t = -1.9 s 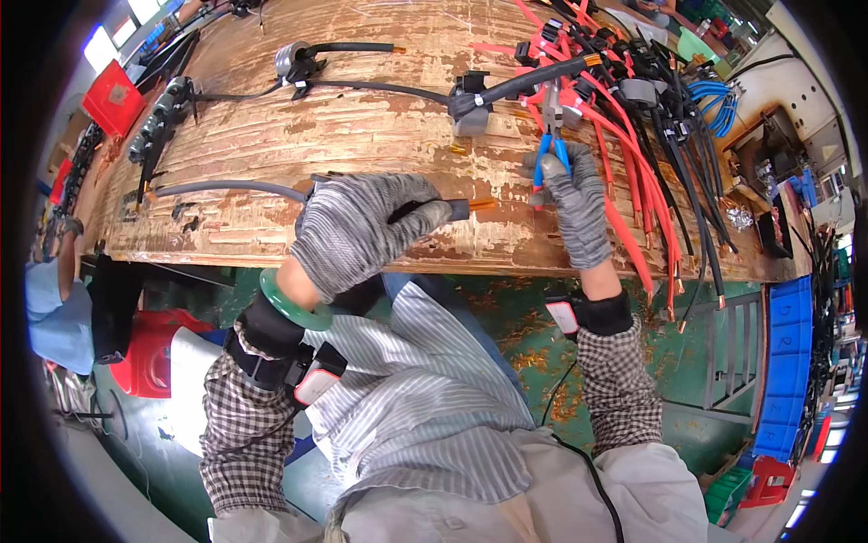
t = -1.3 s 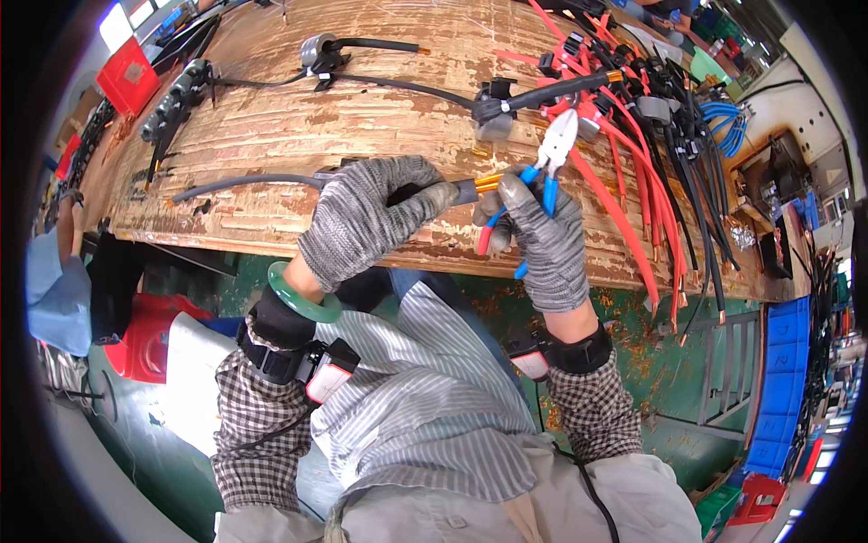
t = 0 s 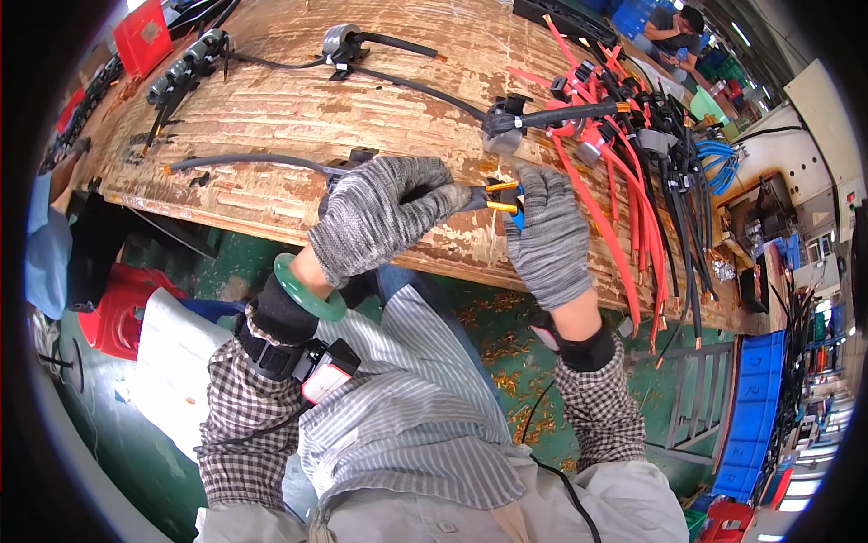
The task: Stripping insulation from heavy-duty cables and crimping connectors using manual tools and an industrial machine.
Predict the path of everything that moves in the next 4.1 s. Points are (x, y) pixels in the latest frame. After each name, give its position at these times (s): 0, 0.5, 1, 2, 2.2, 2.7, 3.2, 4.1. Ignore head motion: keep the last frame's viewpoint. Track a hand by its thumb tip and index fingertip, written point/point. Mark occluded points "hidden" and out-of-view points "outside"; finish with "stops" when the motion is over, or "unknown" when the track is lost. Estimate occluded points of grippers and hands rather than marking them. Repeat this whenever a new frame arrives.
blue-handled cutting pliers: (513, 208) (501, 235) (521, 226) (528, 235) (523, 229) (522, 220) (524, 213) (531, 201)
black sleeved cable assembly with coil: (347, 166) (354, 164) (365, 166) (371, 164) (373, 161) (372, 159) (370, 161) (378, 163)
left hand: (452, 197)/(445, 203) (456, 202)/(455, 204) (494, 214)/(480, 193) (497, 198)/(514, 163) (505, 193)/(520, 164) (512, 180)/(519, 169) (514, 175)/(514, 158) (532, 171)/(525, 156)
right hand: (506, 208)/(525, 166) (481, 254)/(467, 256) (511, 228)/(534, 200) (521, 245)/(546, 214) (512, 236)/(537, 205) (506, 234)/(519, 218) (515, 226)/(535, 210) (533, 207)/(557, 194)

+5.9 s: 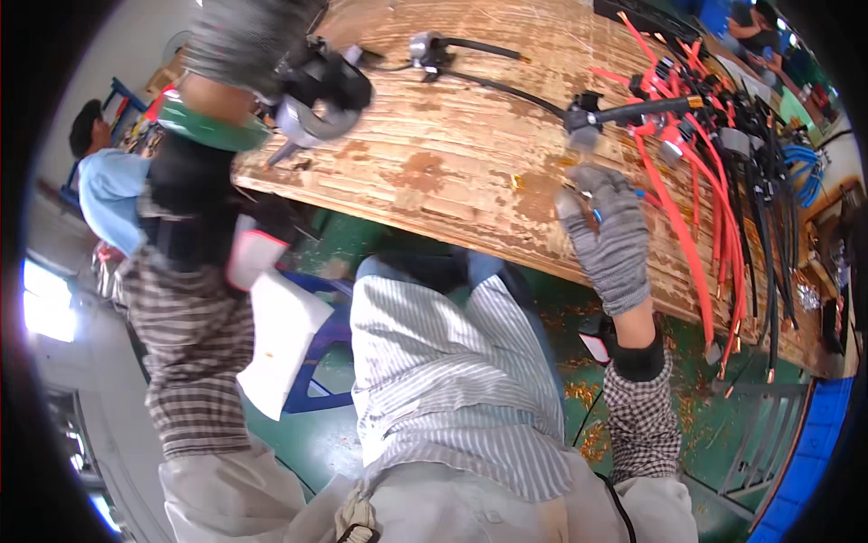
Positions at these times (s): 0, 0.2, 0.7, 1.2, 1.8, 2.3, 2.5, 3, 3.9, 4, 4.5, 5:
blue-handled cutting pliers: (594, 210) (619, 195) (619, 195) (619, 195) (598, 205) (695, 187) (668, 177) (635, 240) (615, 240) (618, 235) (656, 260) (651, 258)
black sleeved cable assembly with coil: (319, 98) (181, 29) (166, 98) (356, 148) (342, 144) (367, 127) (369, 128) (365, 128) (370, 128) (370, 129) (364, 132) (364, 135)
left hand: (418, 10)/(425, 2) (141, 196)/(156, 180) (175, 56)/(187, 67) (244, 87)/(237, 93) (551, 182)/(560, 159) (577, 182)/(575, 170) (587, 189)/(581, 180) (590, 202)/(579, 199) (580, 199)/(574, 196) (578, 202)/(575, 197) stops
right hand: (563, 197)/(581, 172) (460, 148)/(482, 97) (501, 251)/(514, 211) (534, 205)/(553, 193) (603, 217)/(615, 216) (689, 215)/(690, 214) (656, 202)/(662, 198) (624, 246)/(644, 222) (596, 237)/(620, 204) (602, 239)/(627, 208) (656, 280)/(680, 235) (658, 282)/(680, 236)

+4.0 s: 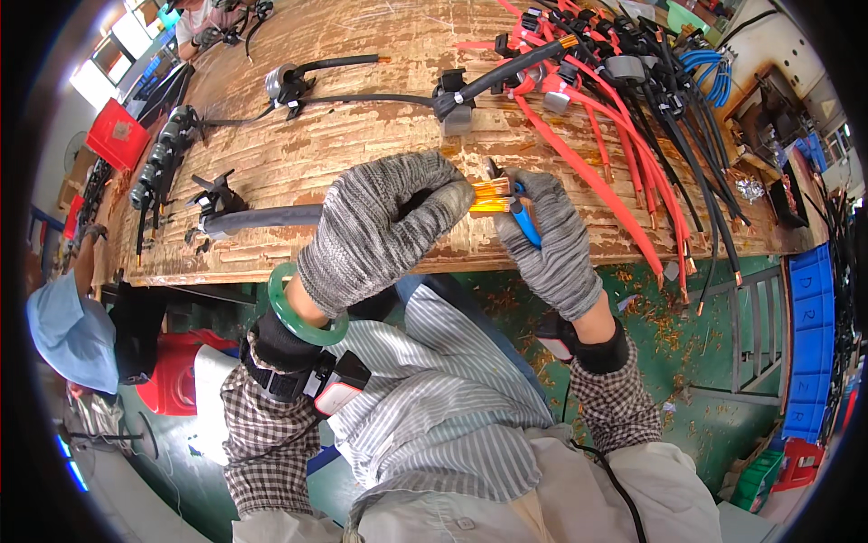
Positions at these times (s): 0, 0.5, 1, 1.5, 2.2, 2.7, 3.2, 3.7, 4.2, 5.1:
blue-handled cutting pliers: (518, 210) (568, 222) (562, 222) (536, 231) (522, 212) (550, 233) (525, 255) (498, 289) (437, 319) (418, 331)
black sleeved cable assembly with coil: (222, 212) (224, 212) (225, 215) (228, 210) (225, 210) (227, 215) (231, 221) (233, 221) (226, 222) (215, 229)
left hand: (455, 199)/(452, 194) (465, 196)/(459, 187) (467, 197)/(463, 186) (470, 185)/(472, 175) (451, 248)/(453, 217) (432, 264)/(436, 242) (411, 281)/(421, 263) (375, 339)/(398, 320) (363, 363)/(355, 350) (363, 376)/(352, 357)
right hand: (503, 220)/(518, 179) (575, 241)/(585, 187) (578, 243)/(586, 189) (547, 244)/(555, 205) (524, 228)/(528, 182) (533, 250)/(541, 212) (495, 277)/(503, 240) (493, 298)/(494, 258) (460, 322)/(431, 275) (438, 332)/(396, 288)

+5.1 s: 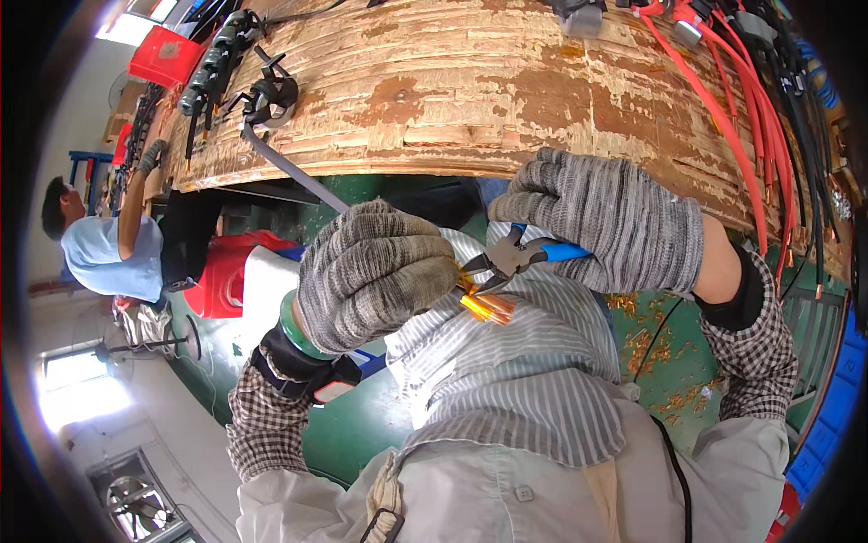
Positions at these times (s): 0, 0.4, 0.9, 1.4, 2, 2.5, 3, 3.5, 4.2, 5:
blue-handled cutting pliers: (523, 252) (519, 256) (523, 261) (518, 261) (516, 270) (521, 257) (609, 57) (639, 145) (634, 167) (616, 139)
black sleeved cable assembly with coil: (269, 105) (265, 106) (265, 105) (267, 101) (265, 100) (266, 98) (259, 94) (268, 82) stops
left hand: (449, 301)/(441, 275) (452, 310)/(440, 277) (455, 292)/(447, 269) (448, 297)/(439, 262) (458, 306)/(438, 282) (459, 297)/(445, 261) (483, 217)/(477, 180) (535, 189)/(539, 144) (536, 204)/(539, 159) (538, 174)/(527, 149)
right hand: (544, 257)/(503, 194) (531, 262)/(498, 208) (532, 280)/(499, 225) (514, 278)/(494, 223) (508, 270)/(489, 222) (520, 254)/(507, 208) (586, 77)/(590, 71) (636, 161)/(647, 101) (680, 157)/(639, 90) (630, 142)/(623, 77)

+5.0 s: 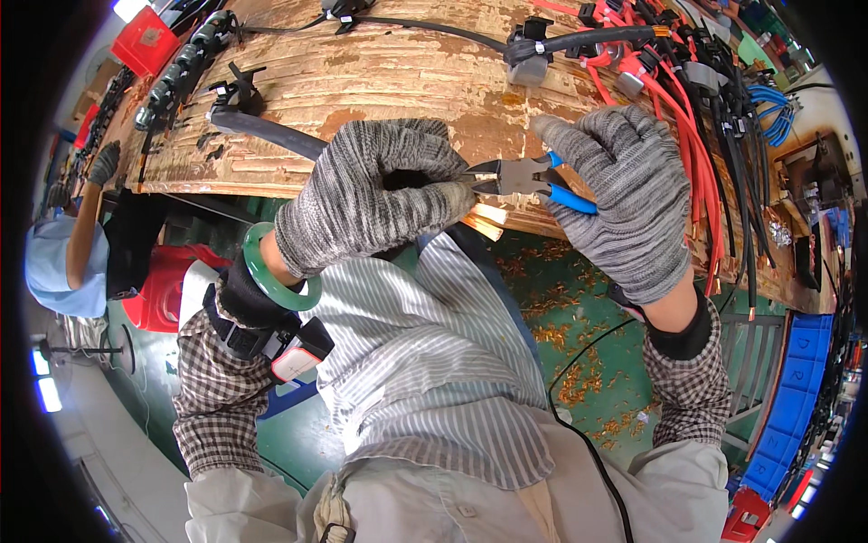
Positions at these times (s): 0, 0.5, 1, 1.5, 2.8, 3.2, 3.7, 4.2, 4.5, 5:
blue-handled cutting pliers: (540, 181) (548, 210) (537, 208) (534, 223) (490, 253) (488, 258) (487, 250) (479, 246) (490, 227) (491, 215)
black sleeved cable assembly with coil: (237, 105) (239, 109) (240, 106) (240, 108) (218, 112) (216, 116) (211, 119) (206, 119) (221, 111) (224, 110)
left hand: (463, 209)/(457, 187) (456, 225)/(448, 206) (452, 239)/(441, 220) (452, 249)/(439, 226) (423, 254)/(403, 236) (424, 256)/(407, 236) (425, 254)/(411, 237) (412, 238)/(415, 219) (397, 265)/(409, 217) (408, 251)/(421, 209)
right hand: (553, 183)/(553, 125) (564, 228)/(556, 160) (559, 223)/(551, 162) (553, 242)/(543, 179) (485, 284)/(469, 221) (480, 291)/(463, 219) (478, 279)/(458, 205) (483, 257)/(469, 202) (486, 243)/(476, 189) (483, 220)/(476, 172)

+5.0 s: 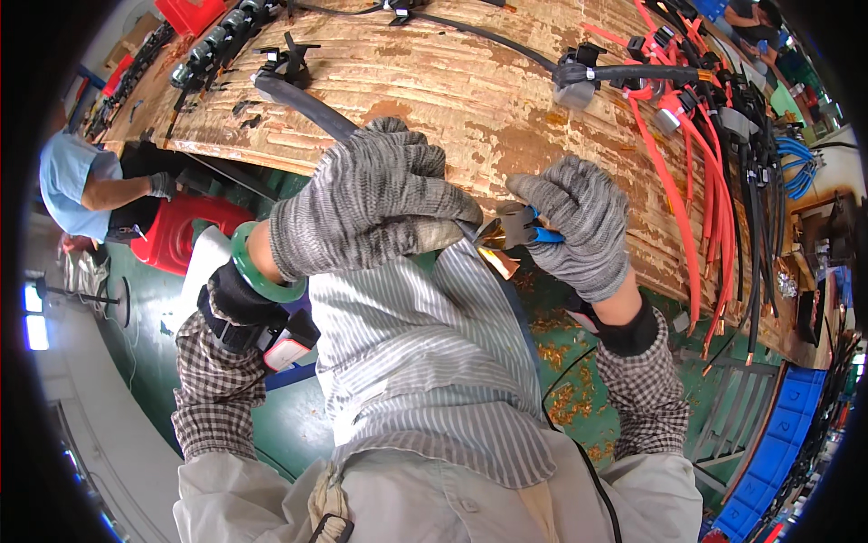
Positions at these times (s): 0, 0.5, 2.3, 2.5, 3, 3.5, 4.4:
blue-handled cutting pliers: (523, 227) (548, 182) (525, 223) (604, 155) (624, 167) (600, 136) (593, 138)
black sleeved cable assembly with coil: (282, 76) (289, 70) (289, 72) (289, 67) (283, 65) (282, 64) (291, 60)
left hand: (444, 249)/(463, 210) (471, 197)/(496, 157) (454, 237)/(480, 200) (474, 214)/(494, 172) (505, 117)/(513, 101) (527, 92)/(524, 75) (531, 87)/(535, 64)
right hand: (514, 230)/(516, 183) (513, 190)/(535, 168) (520, 221)/(525, 183) (566, 149)/(560, 161) (592, 169)/(620, 156) (586, 153)/(635, 132) (581, 153)/(627, 148)

